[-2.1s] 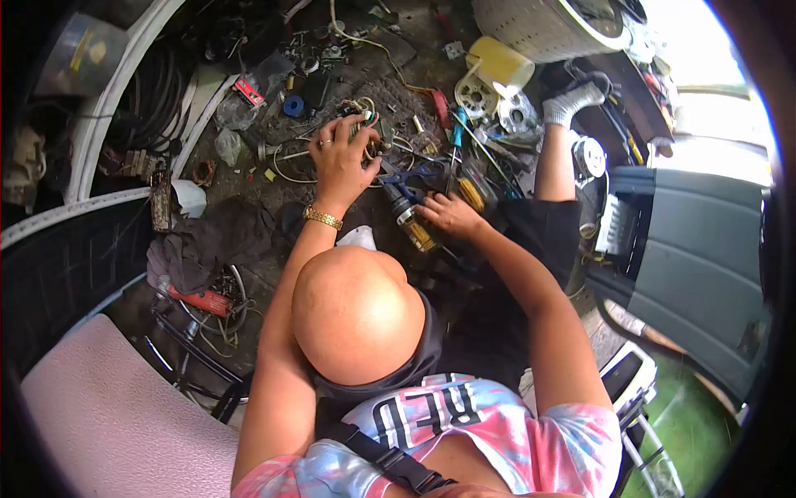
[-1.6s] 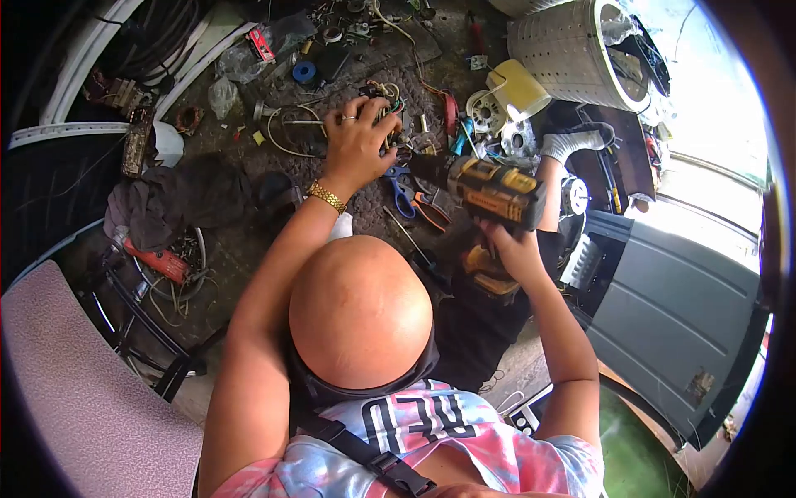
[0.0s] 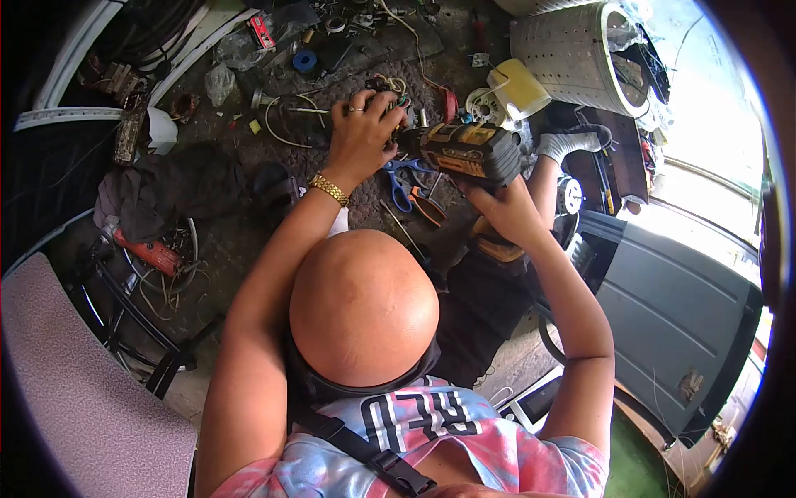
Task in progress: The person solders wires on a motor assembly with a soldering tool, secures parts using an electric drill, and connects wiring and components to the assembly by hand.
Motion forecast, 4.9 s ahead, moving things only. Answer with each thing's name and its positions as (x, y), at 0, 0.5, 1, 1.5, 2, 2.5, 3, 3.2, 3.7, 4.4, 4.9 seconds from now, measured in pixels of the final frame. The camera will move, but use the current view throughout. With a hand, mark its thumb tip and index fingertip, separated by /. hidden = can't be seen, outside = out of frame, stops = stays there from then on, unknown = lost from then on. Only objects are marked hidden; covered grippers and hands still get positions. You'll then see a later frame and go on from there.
yellow and black cordless drill: (473, 158) (447, 198) (437, 191) (451, 163) stops
motor assembly with colored wires: (381, 112) (366, 99) (345, 95) (373, 95) (371, 90) (364, 88) (367, 91) (367, 88) (366, 94) (374, 101) (377, 103)
left hand: (391, 145)/(403, 117) (360, 113)/(366, 73) (339, 108)/(345, 70) (367, 117)/(374, 78) (365, 108)/(358, 70) (375, 96)/(362, 72) (380, 93)/(369, 84) (376, 96)/(369, 87) (374, 98)/(360, 92) (388, 102)/(387, 84) (389, 95)/(386, 86)
right hand: (464, 191)/(464, 160) (434, 215)/(459, 198) (427, 211)/(447, 193) (382, 62)/(374, 75) (400, 76)/(394, 47) (389, 99)/(401, 78) (400, 69)/(392, 61) (392, 63)/(385, 61) (395, 102)/(393, 76) (387, 122)/(398, 104) (391, 124)/(396, 102)

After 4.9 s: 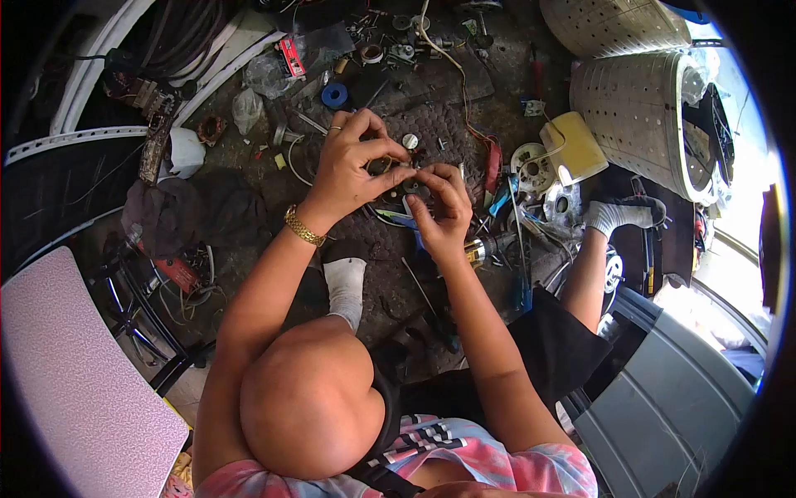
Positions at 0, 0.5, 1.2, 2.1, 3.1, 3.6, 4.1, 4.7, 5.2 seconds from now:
left hand: (404, 169)/(401, 158) (409, 157)/(407, 145) (396, 161)/(400, 151) (396, 141)/(397, 134) (388, 173)/(388, 146) (389, 176)/(390, 149) (391, 164)/(388, 153) (392, 163)/(396, 155) (380, 176)/(389, 155)
right hand: (408, 199)/(415, 174) (410, 193)/(419, 173) (409, 183)/(409, 173) (394, 193)/(400, 177) (408, 181)/(416, 165) (408, 182)/(416, 165) (404, 191)/(410, 172) (406, 193)/(417, 176) (423, 165)/(417, 160)

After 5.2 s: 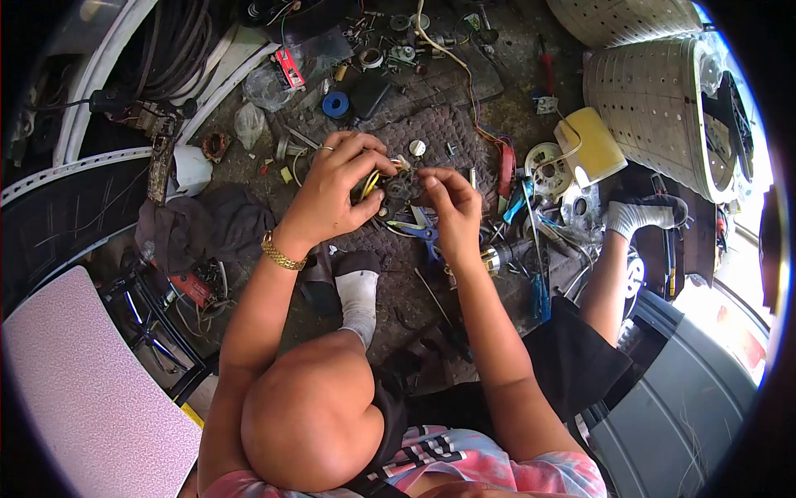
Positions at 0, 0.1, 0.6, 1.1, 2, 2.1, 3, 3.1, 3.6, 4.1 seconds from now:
left hand: (379, 194)/(387, 171) (378, 193)/(386, 171) (376, 194)/(383, 176) (391, 202)/(379, 178) stops
right hand: (425, 179)/(419, 173) (416, 180)/(411, 172) (407, 185)/(406, 175) (407, 180)/(406, 181) (444, 166)/(449, 173) (436, 165)/(442, 160) (415, 179)/(417, 180) (414, 179)/(415, 178) (415, 177)/(411, 176) (412, 177)/(414, 183)

